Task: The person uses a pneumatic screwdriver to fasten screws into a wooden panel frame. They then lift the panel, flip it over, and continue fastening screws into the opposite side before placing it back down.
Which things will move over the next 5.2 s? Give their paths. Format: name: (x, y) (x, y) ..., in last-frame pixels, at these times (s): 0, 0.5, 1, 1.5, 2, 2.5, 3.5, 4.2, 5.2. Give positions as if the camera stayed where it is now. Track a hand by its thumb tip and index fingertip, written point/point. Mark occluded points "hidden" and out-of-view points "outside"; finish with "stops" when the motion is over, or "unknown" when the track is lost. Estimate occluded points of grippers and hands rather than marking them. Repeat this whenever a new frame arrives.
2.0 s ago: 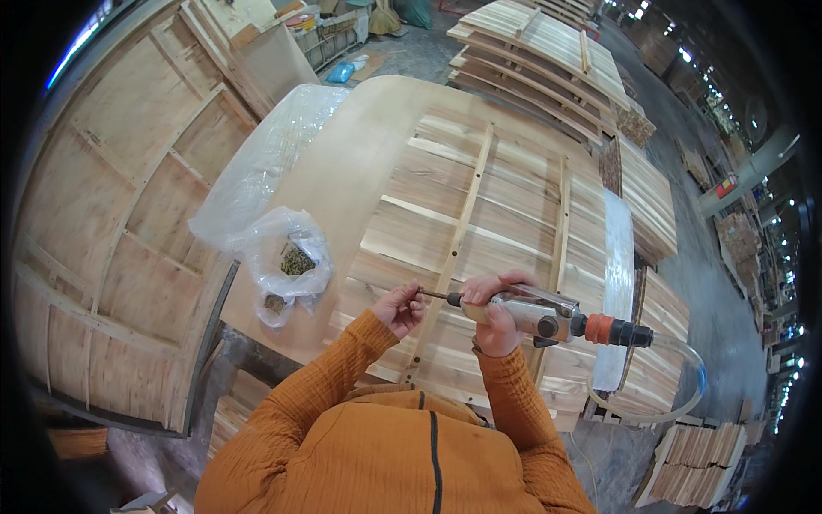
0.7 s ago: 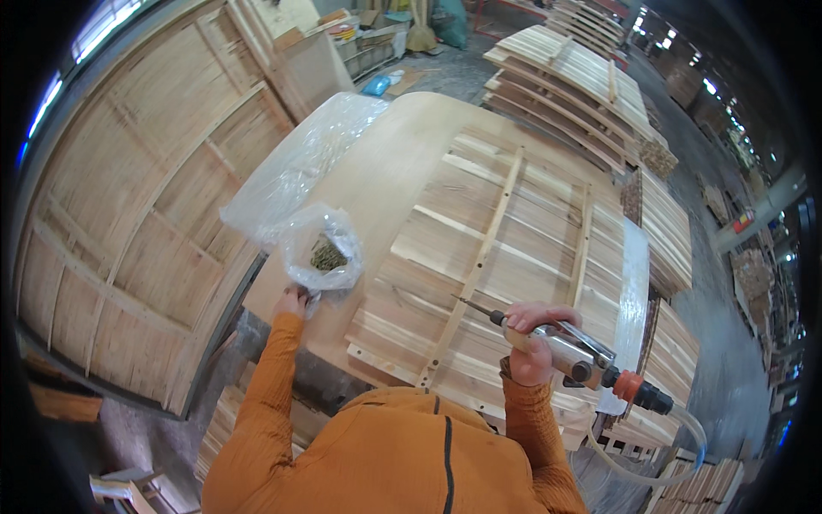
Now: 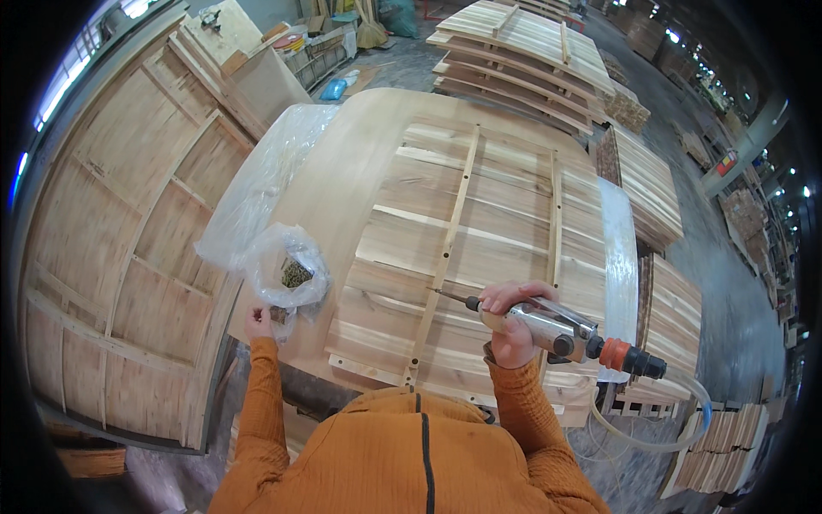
pneumatic screwdriver with air hose: (552, 330) (552, 329) (543, 277) (512, 147) (486, 126) (485, 130) (512, 344) (531, 370) (531, 246)
small screw: (434, 289) (434, 280) (446, 255) (467, 180) stops
small screw: hidden hidden hidden hidden hidden hidden (354, 291) (367, 317) (437, 238)
left hand: (266, 307)/(265, 305) (394, 281)/(396, 275) (441, 258)/(445, 253) (465, 197)/(471, 184) (460, 191)/(458, 181) (431, 216)/(436, 218) (353, 313)/(359, 315) (278, 308)/(274, 305) (429, 250)/(431, 246)
right hand: (509, 321)/(526, 286) (513, 319)/(531, 285) (504, 269)/(522, 245) (488, 147)/(498, 138) (468, 136)/(473, 129) (471, 136)/(477, 127) (484, 330)/(506, 279) (503, 360)/(519, 303) (499, 244)/(513, 220)

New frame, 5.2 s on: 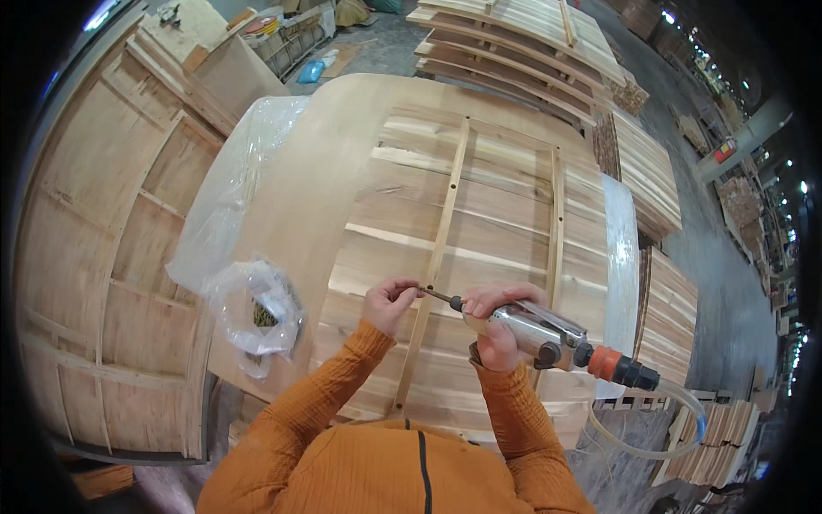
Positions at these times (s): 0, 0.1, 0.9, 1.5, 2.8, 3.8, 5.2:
pneumatic screwdriver with air hose: (537, 335) (534, 306) (495, 62) (496, 68) (652, 414) (614, 346) (614, 346)
small screw: (421, 289) (434, 273) (470, 117) (469, 115) hidden hidden hidden
left hand: (413, 289)/(416, 282) (426, 276)/(429, 267) (471, 128)/(474, 118) (451, 140)/(451, 137) (432, 342)/(412, 329) (435, 345)/(430, 329) (523, 400)/(514, 385)
right hand: (497, 326)/(517, 289) (495, 292)/(513, 261) (477, 71)/(482, 65) (479, 73)/(483, 70) (663, 414)/(657, 398) (639, 393)/(632, 385) (656, 441)/(652, 438)

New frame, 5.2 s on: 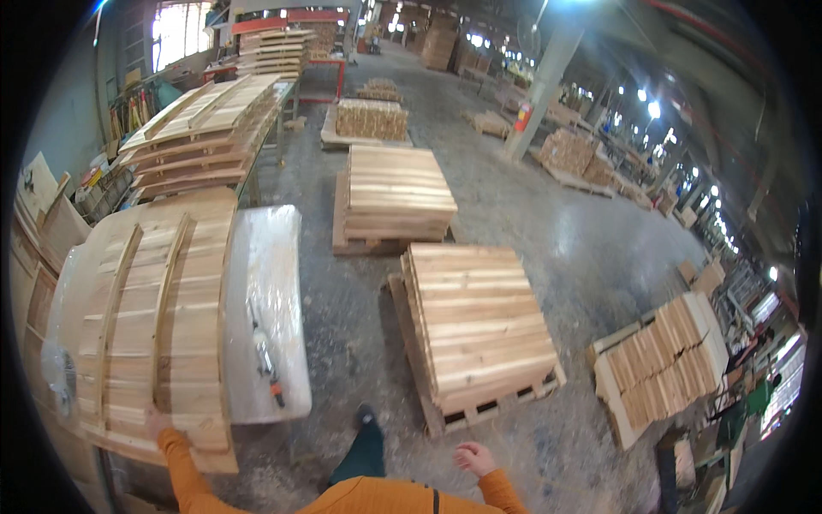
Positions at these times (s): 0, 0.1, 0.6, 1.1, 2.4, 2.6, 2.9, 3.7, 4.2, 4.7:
wooden plank panel with two battens: (152, 321) (152, 321) (152, 321) (152, 321) (151, 334) (152, 331) (157, 313) (91, 211) (60, 236) (62, 249)
left hand: (161, 415)/(145, 399) (161, 418)/(149, 403) (158, 425)/(145, 411) (217, 355)/(200, 357) (241, 394)/(248, 393) (237, 398)/(241, 393) (243, 373)/(247, 370) unknown
right hand: (460, 452)/(455, 449) (448, 420)/(444, 417) (422, 356)/(423, 354) (372, 253)/(371, 254) (182, 294)/(183, 288) (198, 279)/(182, 276) (254, 223)/(233, 228) (161, 75)/(158, 65) (100, 67)/(98, 60) (83, 72)/(81, 68)

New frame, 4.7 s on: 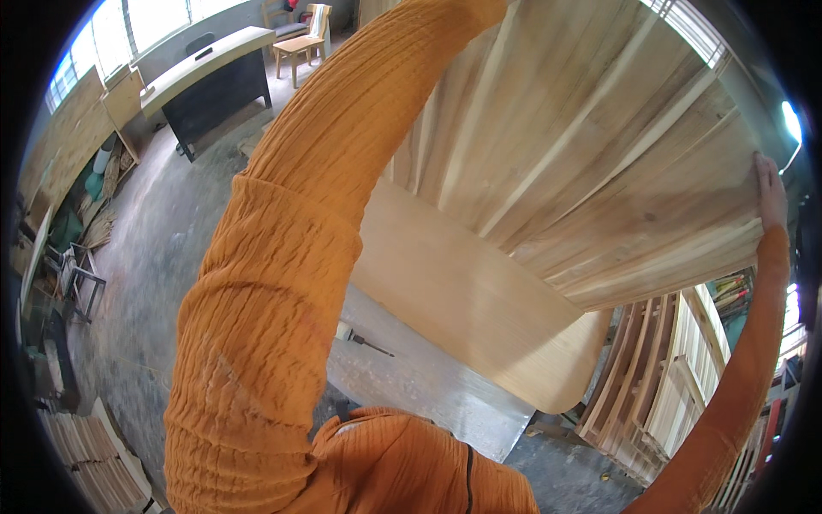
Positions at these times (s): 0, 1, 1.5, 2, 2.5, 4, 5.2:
wooden plank panel with two battens: (565, 161) (564, 170) (572, 163) (614, 213) (496, 457) (714, 308) (692, 378)
left hand: outside outside outside outside/(339, 7) (198, 278)/(207, 255) (523, 391)/(521, 376) (549, 344)/(543, 340)
right hand: (759, 154)/(763, 148) (757, 154)/(760, 145) (756, 152)/(760, 165) (768, 314)/(780, 305) outside (705, 413)/(711, 403) (694, 446)/(696, 445)

